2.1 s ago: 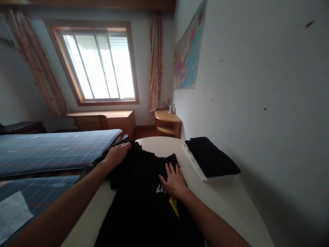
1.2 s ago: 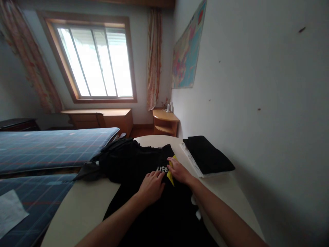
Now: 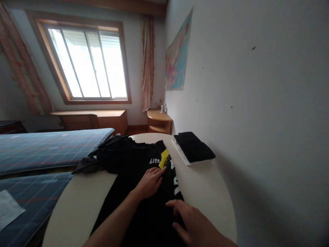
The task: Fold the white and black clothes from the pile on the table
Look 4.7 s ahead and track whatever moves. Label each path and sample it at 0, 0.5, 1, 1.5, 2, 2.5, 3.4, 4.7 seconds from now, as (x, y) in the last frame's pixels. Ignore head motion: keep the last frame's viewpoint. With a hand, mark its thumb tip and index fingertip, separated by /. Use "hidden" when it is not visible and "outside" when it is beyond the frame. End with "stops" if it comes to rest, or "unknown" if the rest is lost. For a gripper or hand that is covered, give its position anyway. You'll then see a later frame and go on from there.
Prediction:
black T-shirt with yellow and white print: (147, 199) (149, 198) (148, 198) (150, 197) (144, 179) (144, 175) (148, 174) (147, 174)
left hand: (161, 178)/(167, 169) (160, 174)/(161, 166) (160, 176)/(160, 163) (158, 176)/(160, 168) (174, 218)/(181, 196) (173, 204)/(180, 197) (168, 197)/(175, 191) (170, 200)/(172, 187)
right hand: (179, 225)/(166, 204) outside/(169, 223) outside (169, 184)/(166, 180) (159, 153)/(157, 152) (157, 146)/(161, 142) (163, 142)/(163, 141) (162, 144)/(159, 142)

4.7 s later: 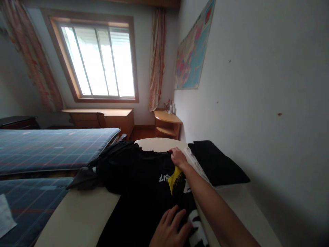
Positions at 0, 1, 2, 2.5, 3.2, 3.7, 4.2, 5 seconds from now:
black T-shirt with yellow and white print: (156, 195) (156, 195) (155, 196) (155, 201) (166, 205) (164, 200) (161, 204) (163, 223)
left hand: (187, 243)/(190, 223) outside/(188, 218) outside/(190, 219) outside outside (184, 239)/(189, 229) (124, 175)/(123, 167) (128, 177)/(129, 162)
right hand: (173, 154)/(170, 151) (172, 154)/(173, 151) (173, 159)/(172, 157) (182, 166)/(182, 165) (191, 167)/(186, 165) (174, 167)/(180, 162) (173, 168)/(175, 162) (137, 211)/(134, 195)

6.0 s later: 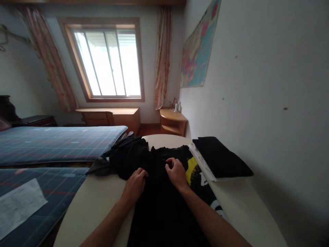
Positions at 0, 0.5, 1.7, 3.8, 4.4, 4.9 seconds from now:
black T-shirt with yellow and white print: (167, 196) (163, 189) (166, 187) (178, 189) (181, 187) (180, 184)
left hand: (142, 179)/(148, 178) (141, 180)/(148, 179) (143, 180)/(148, 182) (163, 189)/(166, 188) (175, 217)/(186, 201) (172, 207)/(177, 190)
right hand: (167, 164)/(166, 162) (151, 147)/(155, 150) (151, 147)/(151, 145) (165, 156)/(164, 153) (173, 156)/(172, 149) (162, 151)/(165, 146)

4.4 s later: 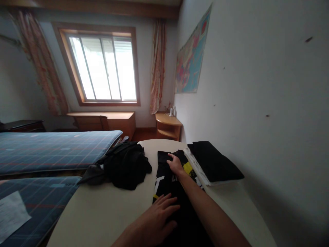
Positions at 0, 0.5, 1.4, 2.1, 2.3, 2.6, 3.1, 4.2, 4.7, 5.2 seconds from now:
black T-shirt with yellow and white print: (177, 193) (176, 190) (176, 188) (176, 191) (176, 193) (177, 194) (176, 194) (179, 194) (181, 201) (179, 197)
left hand: (172, 226)/(182, 208) (169, 215)/(173, 197) (170, 219)/(173, 196) (169, 216)/(173, 206) (169, 220)/(171, 210) (164, 214)/(171, 213) (161, 216)/(170, 216) (174, 227)/(185, 213) (171, 221)/(180, 210) (161, 203)/(171, 197)
right hand: (169, 161)/(168, 154) (158, 156)/(161, 151) (159, 154)/(164, 151) (167, 155)/(168, 153) (166, 161)/(167, 158) (166, 164)/(166, 161) (165, 166)/(165, 161) (171, 163)/(169, 156) (171, 181)/(170, 171) (168, 172)/(168, 164)

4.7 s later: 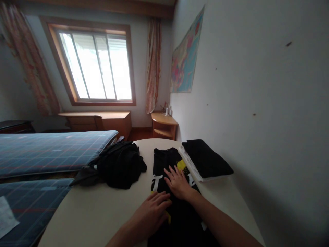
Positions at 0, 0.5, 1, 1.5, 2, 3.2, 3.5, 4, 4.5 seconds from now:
black T-shirt with yellow and white print: (174, 198) (173, 193) (173, 197) (175, 207) (182, 221) (177, 206) (177, 204) (173, 197) (165, 188)
left hand: (165, 216)/(174, 206) (155, 200)/(165, 194) (168, 243)/(170, 226) outside outside outside (166, 204)/(170, 197) (155, 172)/(156, 169) (150, 162)/(154, 157)
right hand: (165, 179)/(164, 169) (163, 170)/(163, 163) (167, 179)/(167, 169) (180, 225)/(174, 204) outside (171, 179)/(172, 176) (174, 176)/(173, 173) (182, 175)/(180, 169) (174, 167)/(174, 161)

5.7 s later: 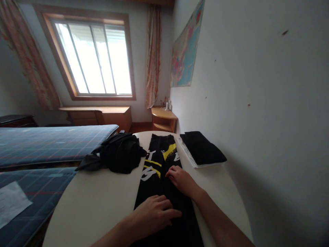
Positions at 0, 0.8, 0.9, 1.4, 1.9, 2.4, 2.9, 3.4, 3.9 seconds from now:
left hand: (171, 223)/(181, 216) outside outside outside/(178, 239) outside/(185, 244) outside outside outside/(153, 238) (128, 240)/(142, 230)
right hand: (171, 176)/(166, 178) (168, 178)/(164, 178) (167, 177)/(163, 175) (163, 161)/(163, 155) (166, 151)/(167, 153) (165, 190)/(164, 176) outside/(160, 240) (165, 242)/(161, 240) outside/(173, 244)

